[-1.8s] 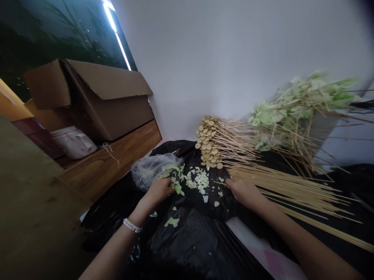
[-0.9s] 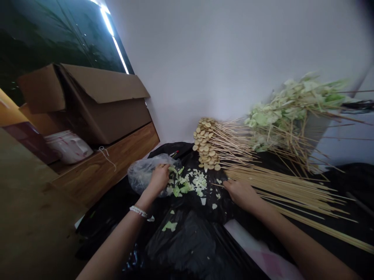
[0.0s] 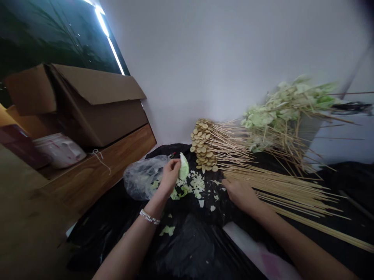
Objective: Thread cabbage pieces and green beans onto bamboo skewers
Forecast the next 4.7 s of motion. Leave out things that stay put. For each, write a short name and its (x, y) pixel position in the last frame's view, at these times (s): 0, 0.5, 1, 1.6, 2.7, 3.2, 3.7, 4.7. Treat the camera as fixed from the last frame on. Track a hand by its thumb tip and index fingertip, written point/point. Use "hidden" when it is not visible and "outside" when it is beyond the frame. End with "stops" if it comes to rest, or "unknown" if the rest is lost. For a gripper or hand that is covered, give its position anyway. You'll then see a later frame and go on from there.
bamboo skewer: (219, 183) (221, 172) (218, 175) (218, 182) (215, 174) (209, 173) (214, 172) (209, 176)
pale cabbage leaf: (183, 166) (206, 185) (214, 185) (209, 190) (194, 177) (205, 188) (210, 187) (211, 188)
left hand: (181, 162)/(182, 162) (208, 180)/(206, 176) (215, 191)/(214, 186) (217, 194)/(214, 195) (198, 171)/(197, 173) (215, 190)/(213, 187) (211, 184)/(211, 182) (214, 193)/(215, 187)
right hand: (228, 188)/(224, 187) (222, 180)/(219, 177) (220, 181)/(221, 184) (217, 193)/(219, 198) (219, 185)/(213, 181) (218, 186)/(210, 177) (216, 185)/(213, 177) (217, 190)/(211, 182)

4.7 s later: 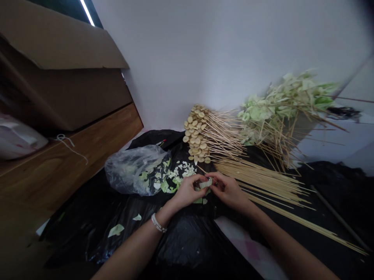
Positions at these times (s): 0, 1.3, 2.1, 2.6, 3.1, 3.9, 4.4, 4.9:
bamboo skewer: (204, 172) (213, 179) (209, 175) (206, 174) (207, 175) (209, 177) (208, 173) (206, 172)
pale cabbage leaf: (205, 184) (207, 179) (206, 178) (192, 163) (199, 166) (209, 174) stops
left hand: (208, 189)/(209, 183) (201, 178)/(202, 179) (202, 178)/(201, 176) (192, 169)/(190, 165) (195, 172)/(194, 170) (202, 177)/(203, 174) (198, 181)/(195, 177) (191, 169)/(187, 169)
right hand: (211, 187)/(205, 178) (213, 181)/(211, 183) (214, 179)/(211, 179) (214, 181)/(208, 176) (214, 181)/(208, 176) (214, 181)/(207, 179) (215, 180)/(209, 177) (216, 180)/(210, 176)

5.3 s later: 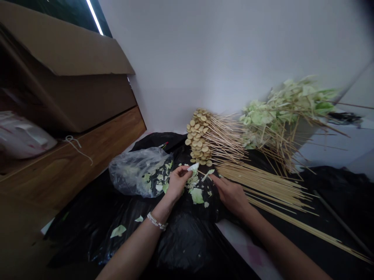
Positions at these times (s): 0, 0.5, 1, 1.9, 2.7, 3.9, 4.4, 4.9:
bamboo skewer: (205, 174) (205, 176) (206, 176) (211, 179) (213, 175) (211, 176) (212, 176) (218, 172)
pale cabbage leaf: (209, 174) (207, 176) (208, 175) (206, 176) (208, 172) (206, 174) (205, 174) (211, 167)
light green cabbage piece: (197, 196) (197, 196) (197, 196) (197, 196) (197, 196) (193, 167) stops
left hand: (194, 172)/(191, 169) (194, 171)/(191, 170) (197, 173)/(195, 172) (202, 179)/(202, 176) (193, 196)/(205, 189) (193, 170)/(188, 170) (195, 173)/(193, 171) (192, 169)/(188, 170)
right hand: (217, 185)/(209, 176) (217, 186)/(210, 177) (218, 187)/(210, 178) (218, 188)/(210, 179) (220, 185)/(213, 176) (219, 185)/(212, 176) (218, 185)/(212, 177) (222, 181)/(215, 172)

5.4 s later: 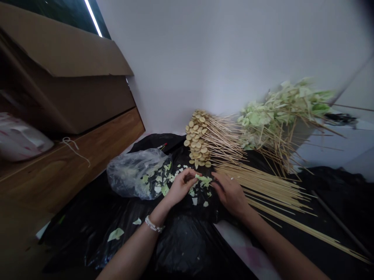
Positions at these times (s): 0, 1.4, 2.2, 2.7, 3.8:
light green cabbage piece: (200, 178) (206, 180) (210, 178) (205, 182) hidden
left hand: (199, 179)/(198, 177) (203, 189)/(205, 176) (191, 182)/(197, 177) (193, 178)/(198, 181) (188, 170)/(187, 170)
right hand: (213, 184)/(211, 177) (210, 192)/(206, 184) (219, 183)/(216, 184) (215, 188)/(211, 189) (215, 186)/(219, 188)

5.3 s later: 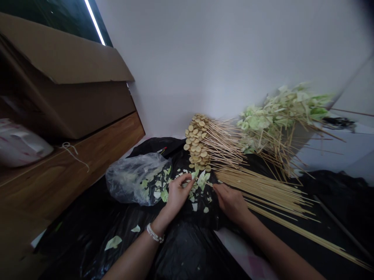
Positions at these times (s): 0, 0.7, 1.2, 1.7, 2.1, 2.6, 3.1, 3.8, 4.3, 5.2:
bamboo skewer: (210, 184) (206, 191) (202, 194) (206, 189) (209, 184) (208, 185) (211, 184) (210, 183) (209, 185) (208, 186)
pale cabbage leaf: (205, 180) (199, 186) (196, 191) (199, 185) (202, 180) (202, 182) (205, 178) (204, 179) (202, 181) (201, 182)
light green cabbage piece: (201, 180) (196, 185) (192, 189) (196, 184) (199, 179) (198, 180) (201, 176) (201, 176) (199, 180) (198, 180)
small green cabbage piece: (178, 202) (178, 202) (178, 202) (178, 202) (178, 202) (178, 202) (178, 202) (178, 199) (182, 179) (186, 177)
left hand: (195, 181)/(195, 179) (181, 168)/(185, 171) (186, 171)/(191, 175) (181, 168)/(190, 172) (190, 176)/(189, 176) (193, 178)/(192, 178) (186, 177)/(185, 179) (179, 193)/(183, 194) (187, 178)/(184, 178) (183, 177)/(182, 173)
right hand: (217, 191)/(212, 192) (214, 196)/(208, 193) (212, 199)/(205, 196) (213, 195)/(207, 193) (215, 191)/(209, 188) (215, 191)/(210, 191) (217, 189)/(212, 187) (217, 189)/(211, 187) (215, 191)/(210, 190) (214, 192)/(209, 190)

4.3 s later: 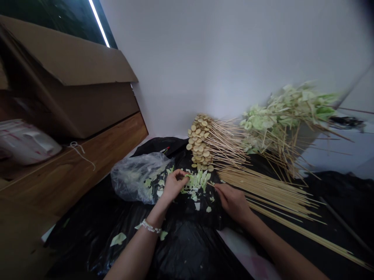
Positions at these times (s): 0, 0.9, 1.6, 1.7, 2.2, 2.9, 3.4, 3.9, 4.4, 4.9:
pale cabbage leaf: (205, 180) (204, 181) (204, 182) (204, 182) (205, 181) (208, 182) (197, 174) (197, 172) (197, 172) (187, 169)
light green cabbage piece: (202, 179) (200, 180) (200, 180) (200, 180) (202, 179) (205, 181) (194, 172) (194, 170) (194, 171) (184, 168)
small green cabbage piece: (185, 178) (189, 176) (192, 176) (192, 176) (194, 177) (198, 180) (188, 172) (188, 170) (188, 171) (178, 166)
left hand: (189, 178)/(187, 178) (186, 177)/(185, 172) (189, 175)/(187, 175) (190, 175)/(188, 175) (192, 179)/(192, 176) (195, 183)/(197, 180) (186, 174)/(186, 172) (189, 173)/(190, 165) (192, 176)/(193, 168) (182, 172)/(181, 169)

